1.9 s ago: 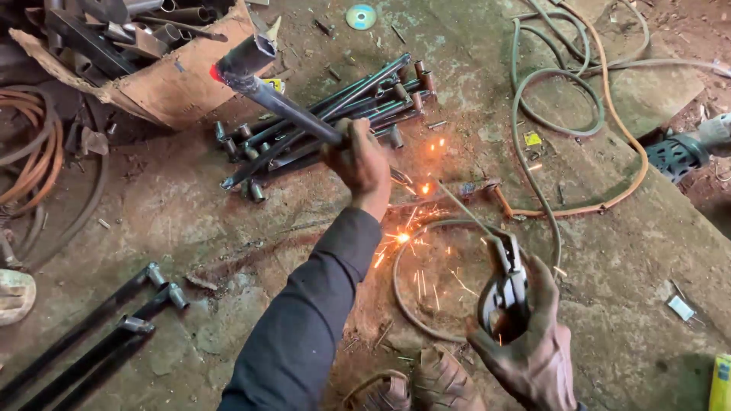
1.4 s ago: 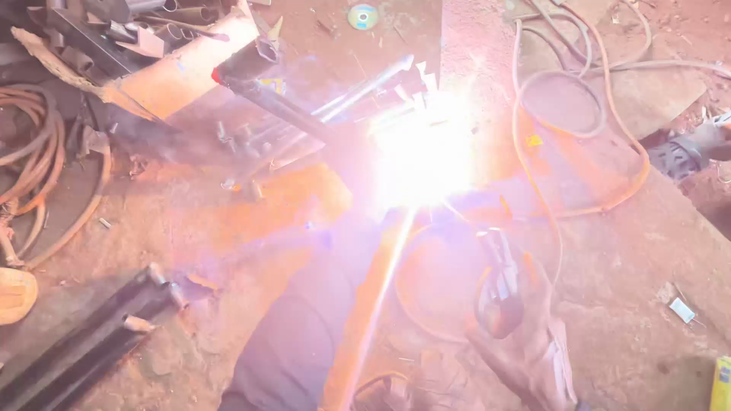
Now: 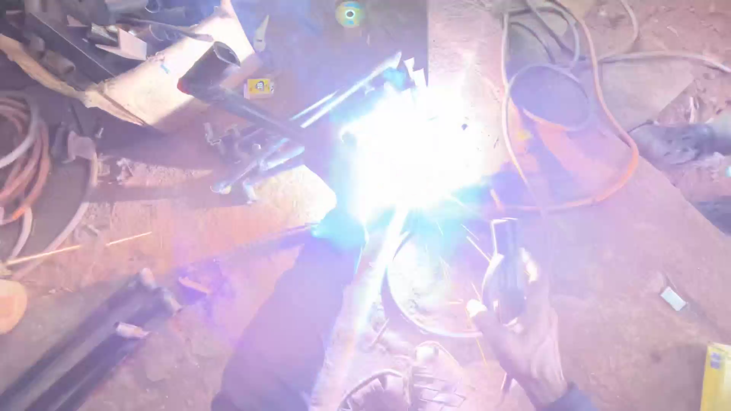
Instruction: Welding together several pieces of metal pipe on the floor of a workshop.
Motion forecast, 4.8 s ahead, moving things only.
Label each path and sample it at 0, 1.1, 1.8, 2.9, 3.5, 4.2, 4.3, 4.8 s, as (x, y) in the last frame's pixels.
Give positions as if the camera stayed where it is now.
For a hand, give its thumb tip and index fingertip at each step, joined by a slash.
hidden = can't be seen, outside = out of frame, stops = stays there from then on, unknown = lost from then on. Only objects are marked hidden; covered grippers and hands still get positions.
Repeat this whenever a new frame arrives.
black metal pipe with short end sleeves: (283, 128) (282, 130) (283, 133) (281, 137) (283, 158) (282, 153) stops
welding electrode holder with rod: (505, 272) (498, 273) (496, 275) (509, 280) (543, 285) (494, 283) (492, 283) (503, 282)
left hand: (340, 125)/(342, 131) (320, 117)/(329, 138) (335, 129)/(327, 122) (319, 121)/(319, 146) (298, 134)/(304, 159) (299, 120)/(304, 155) (297, 121)/(302, 155) (293, 123)/(298, 156)
right hand: (476, 308)/(524, 253) (470, 311)/(522, 248) (466, 315)/(519, 251) (475, 313)/(534, 255) (501, 316)/(565, 266) (465, 317)/(518, 252) (460, 316)/(514, 253) (470, 317)/(527, 256)

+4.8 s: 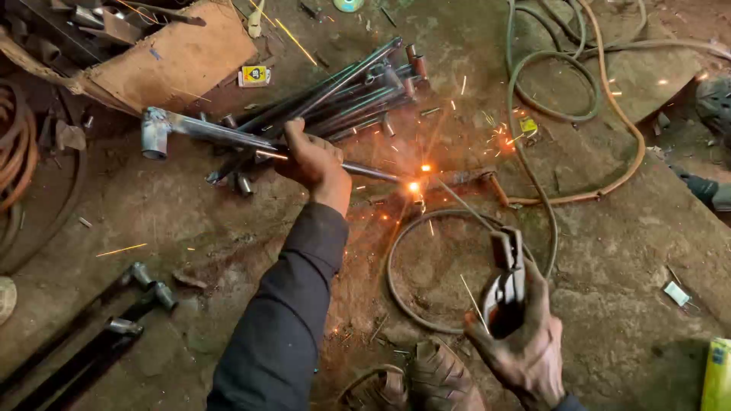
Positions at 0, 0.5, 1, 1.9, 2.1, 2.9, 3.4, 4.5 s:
welding electrode holder with rod: (506, 281) (495, 279) (507, 276) (505, 275) (498, 274) (504, 276) (500, 267) (498, 262)
left hand: (293, 117)/(298, 151) (294, 117)/(300, 151) (293, 119)/(299, 154) (285, 124)/(293, 157) (284, 125)/(293, 158) stops
right hand: (472, 316)/(530, 255) (466, 317)/(517, 251) (474, 315)/(531, 249) (475, 314)/(530, 247) (472, 310)/(525, 243) (474, 313)/(530, 249) (472, 307)/(521, 244) (473, 303)/(520, 238)

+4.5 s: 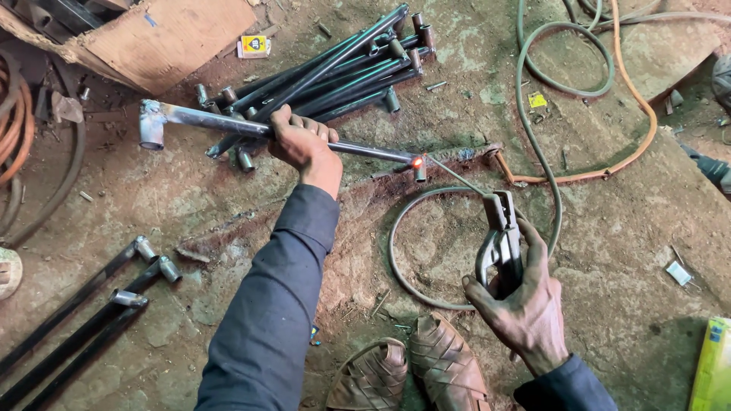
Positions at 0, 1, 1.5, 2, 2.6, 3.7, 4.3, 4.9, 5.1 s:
black metal pipe with short end sleeves: (276, 134) (278, 144) (279, 145) (280, 148) (282, 150) (325, 229) (353, 250) (367, 263) (367, 263)
welding electrode holder with rod: (501, 244) (499, 248) (498, 250) (500, 247) (510, 244) (571, 266) (625, 302) (588, 297) (566, 289)
left hand: (280, 104)/(293, 132) (282, 118)/(291, 142) (285, 122)/(293, 141) (283, 124)/(293, 148) (284, 127)/(293, 147) (289, 220)/(328, 233) (371, 245)/(358, 237) (394, 251)/(380, 246) (397, 241)/(386, 236)
right hand: (475, 284)/(525, 219) (473, 286)/(520, 226) (473, 288)/(517, 229) (472, 283)/(518, 227) (482, 282)/(529, 226) (534, 297)/(586, 253) (581, 329)/(640, 296) (546, 326)/(609, 280) (527, 325)/(592, 264)

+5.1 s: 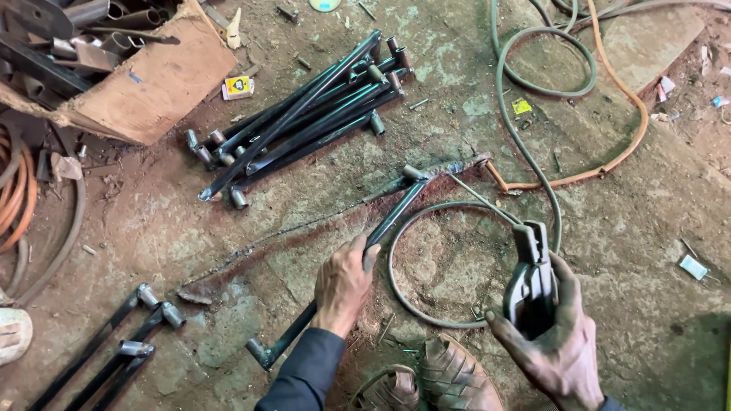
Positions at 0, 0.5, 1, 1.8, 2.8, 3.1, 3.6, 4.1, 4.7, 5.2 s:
welding electrode holder with rod: (532, 279) (491, 266) (481, 266) stops
left hand: (372, 246)/(363, 243) (376, 248)/(369, 249) (373, 261)/(363, 254) (374, 251)/(365, 253) stops
right hand: (497, 319)/(557, 252) (468, 306)/(520, 238) (454, 303)/(510, 235) (454, 301)/(507, 231) (455, 303)/(505, 230) (458, 302)/(509, 233) (460, 302)/(512, 229) (457, 303)/(507, 233) (455, 298)/(506, 230) (460, 303)/(511, 230)

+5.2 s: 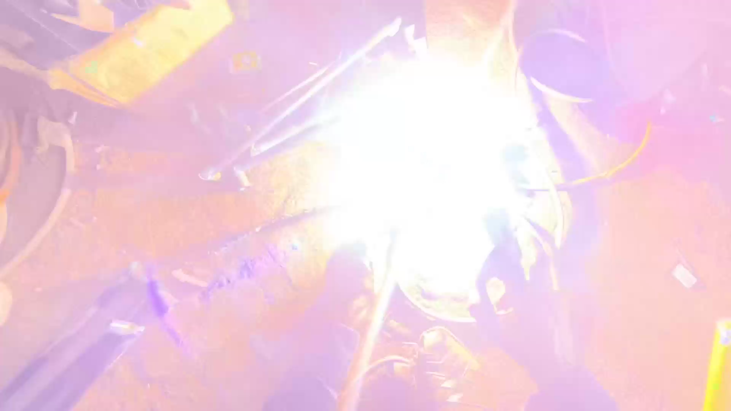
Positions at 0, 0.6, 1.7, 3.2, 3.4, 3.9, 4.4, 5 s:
black metal pipe with short end sleeves: (349, 269) (333, 263) (337, 258) (340, 243) stops
welding electrode holder with rod: (500, 260) (499, 260) (525, 255) (507, 242) (506, 246) (510, 241) (504, 242) (507, 247)
left hand: (386, 238)/(375, 247) (386, 237)/(376, 245) (374, 231)/(363, 225) (367, 227)/(358, 237) (363, 230)/(354, 228) (368, 225)/(356, 234) stops
right hand: (475, 299)/(532, 228) (475, 303)/(530, 235) (488, 288)/(553, 230) (476, 282)/(526, 215) (476, 284)/(523, 222) (480, 280)/(530, 221) (476, 280)/(525, 220) (479, 286)/(525, 227)

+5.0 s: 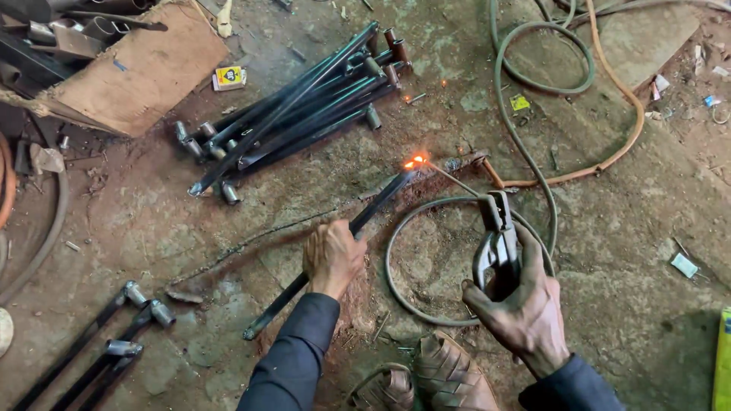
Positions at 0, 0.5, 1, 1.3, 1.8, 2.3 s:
black metal pipe with short end sleeves: (335, 249) (333, 248) (333, 248) (334, 247) (354, 245) (362, 270)
welding electrode holder with rod: (498, 245) (506, 244) (495, 249) (522, 246) (600, 284) (614, 295)
left hand: (363, 233)/(350, 238) (360, 229)/(353, 241) (360, 228)/(351, 237) (362, 231)/(351, 241) (351, 245)/(359, 261) (369, 287)/(369, 270)
right hand: (472, 287)/(516, 225) (474, 284)/(523, 221) (470, 296)/(505, 252) (484, 278)/(544, 227) (553, 309)/(599, 283) (560, 318)/(615, 287)

